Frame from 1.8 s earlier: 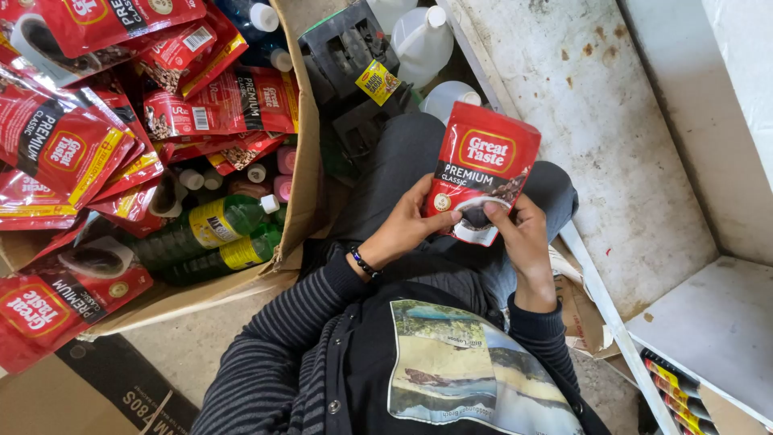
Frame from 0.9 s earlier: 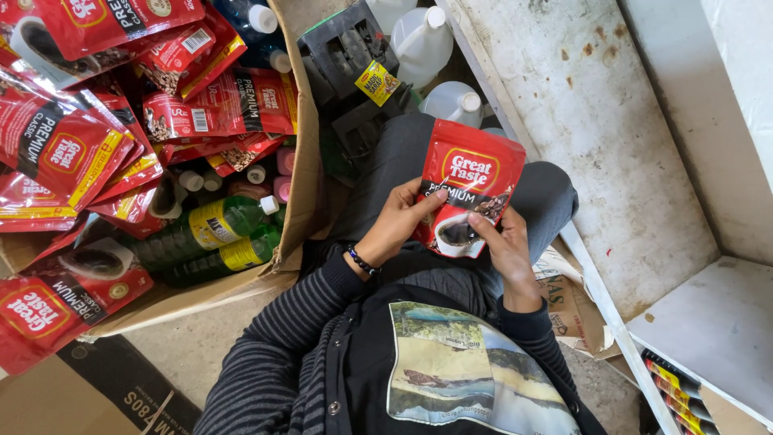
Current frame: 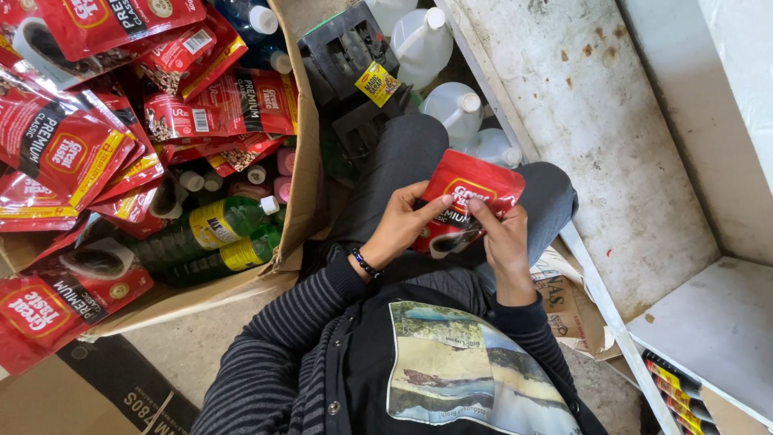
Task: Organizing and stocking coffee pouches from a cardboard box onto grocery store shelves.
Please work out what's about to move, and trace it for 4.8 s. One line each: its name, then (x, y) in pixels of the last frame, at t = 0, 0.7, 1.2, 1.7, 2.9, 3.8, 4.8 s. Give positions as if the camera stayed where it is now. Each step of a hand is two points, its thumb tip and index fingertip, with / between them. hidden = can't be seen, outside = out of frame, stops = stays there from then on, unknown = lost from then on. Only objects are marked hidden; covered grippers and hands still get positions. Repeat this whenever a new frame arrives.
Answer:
red Great Taste coffee pouch: (467, 203) (455, 198) (449, 198) (444, 197) (455, 185) (455, 197) (450, 194)
left hand: (447, 198)/(455, 193) (435, 187)/(443, 182) (437, 189)/(444, 182) (429, 183)/(436, 177) (444, 200)/(447, 193) stops
right hand: (475, 201)/(474, 187) (471, 213)/(469, 199) (469, 218)/(467, 204) (468, 214)/(467, 198) (473, 210)/(472, 207) (465, 210)/(463, 201) (465, 214)/(462, 204)

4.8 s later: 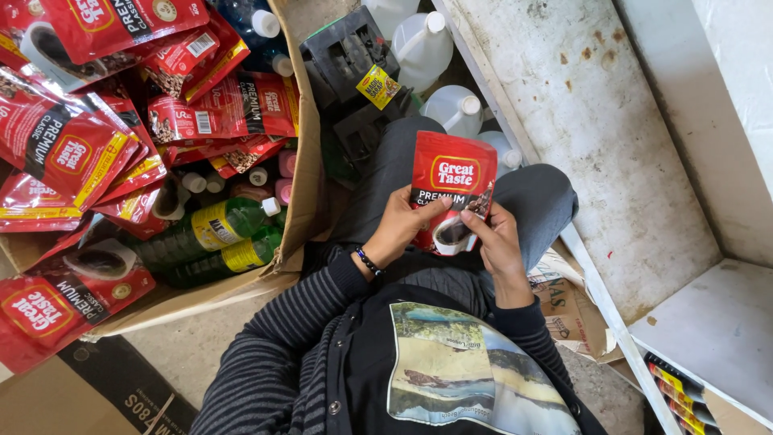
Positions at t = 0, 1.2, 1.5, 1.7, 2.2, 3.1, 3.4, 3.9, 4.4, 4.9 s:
red Great Taste coffee pouch: (451, 193) (453, 189) (455, 188) (458, 182) (470, 177) (469, 174) (470, 178) (468, 183) (469, 177) (459, 188)
left hand: (446, 201)/(447, 193) (445, 202)/(442, 191) (454, 209)/(443, 190) (454, 218)/(444, 192) (456, 225)/(452, 193) (449, 212)/(450, 206) (453, 215)/(453, 210) (453, 211)/(454, 209) (450, 205)/(453, 205) (440, 203)/(445, 207)
right hand: (466, 214)/(464, 204) (488, 203)/(468, 195) (476, 215)/(467, 197) (468, 220)/(465, 199) (464, 219)/(464, 202) (471, 214)/(467, 201) (473, 215)/(462, 207) (475, 212)/(463, 206) (472, 215)/(464, 206) (468, 219)/(454, 220)

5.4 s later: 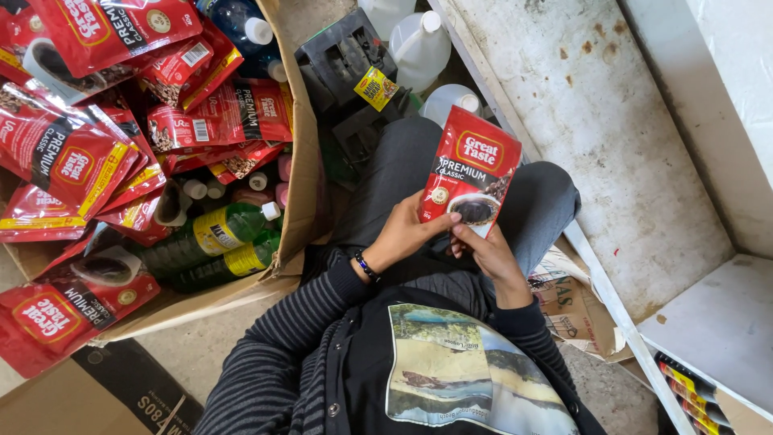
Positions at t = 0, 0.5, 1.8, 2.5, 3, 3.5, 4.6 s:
red Great Taste coffee pouch: (470, 173) (461, 177) (459, 191) (464, 194) (462, 197) stops
left hand: (455, 217)/(451, 201) (450, 214)/(450, 200) (448, 213)/(449, 198) (452, 213)/(455, 201) (446, 200)/(453, 206) stops
right hand: (460, 226)/(455, 224) (464, 219)/(454, 215) stops

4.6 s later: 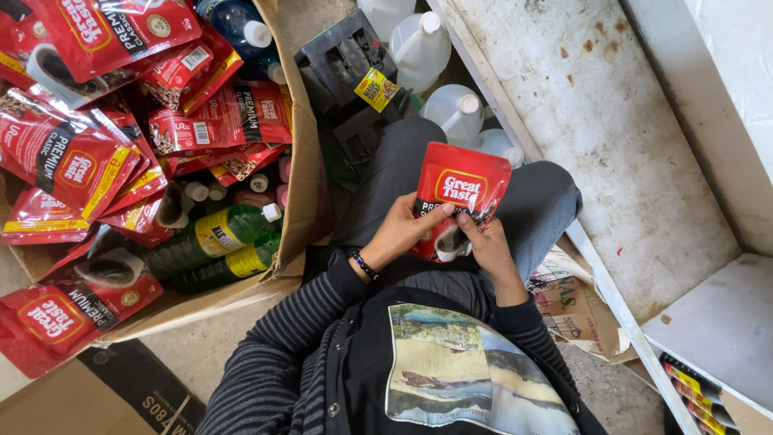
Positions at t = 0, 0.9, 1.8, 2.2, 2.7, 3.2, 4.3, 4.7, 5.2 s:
red Great Taste coffee pouch: (458, 201) (478, 206) (496, 223) (496, 229) (479, 196) (487, 193) (644, 138) outside outside
left hand: (448, 207)/(452, 203) (456, 228)/(454, 210) (453, 226)/(449, 214) (456, 228)/(461, 200) (455, 220)/(444, 178) (453, 217)/(453, 197) (536, 151)/(544, 126) outside outside
right hand: (461, 216)/(452, 211) (454, 227)/(458, 210) (457, 233)/(462, 207) (461, 231)/(472, 197) (504, 212)/(498, 200) (501, 205)/(497, 196) (725, 180)/outside outside outside

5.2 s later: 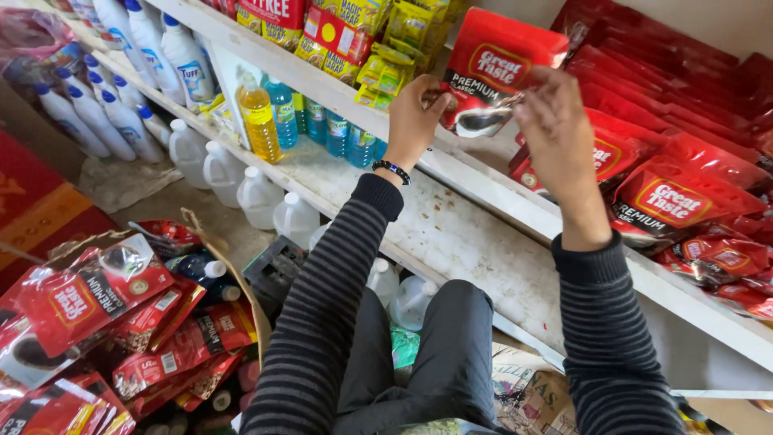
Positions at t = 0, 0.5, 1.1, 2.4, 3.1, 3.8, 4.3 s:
red Great Taste coffee pouch: (495, 75) (484, 82) (488, 80) (533, 63) (530, 60) (544, 64) (551, 67)
left hand: (449, 95)/(442, 88) (442, 89)/(438, 85) (459, 112)/(442, 83) (513, 91)/(492, 65) (500, 107)/(489, 81) (518, 116)/(510, 78) (520, 119)/(516, 81)
right hand: (519, 111)/(534, 75) (529, 77)/(531, 52) (532, 51)/(532, 34) (592, 41)/(575, 21) (581, 49)/(567, 36) (590, 52)/(596, 34) (590, 51)/(605, 38)

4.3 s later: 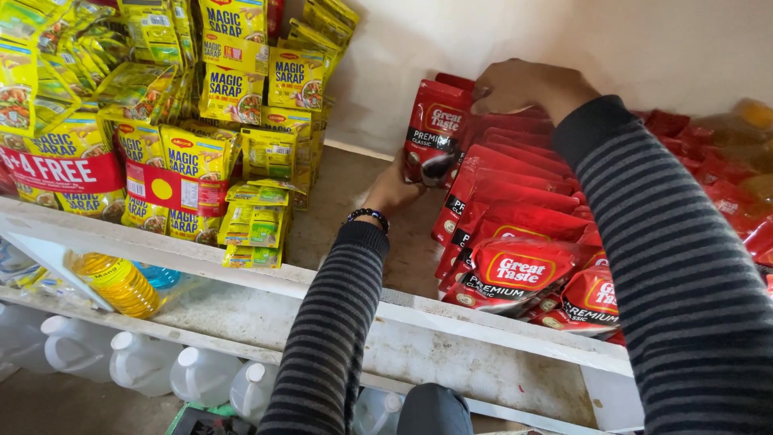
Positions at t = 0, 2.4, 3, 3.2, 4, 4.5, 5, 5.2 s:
red Great Taste coffee pouch: (440, 133) (390, 408) hidden hidden hidden hidden hidden hidden
left hand: (427, 188)/(410, 147) outside outside outside outside outside outside outside
right hand: (471, 112)/(481, 92) (389, 421)/(374, 412) (379, 416)/(364, 405) outside outside outside outside outside

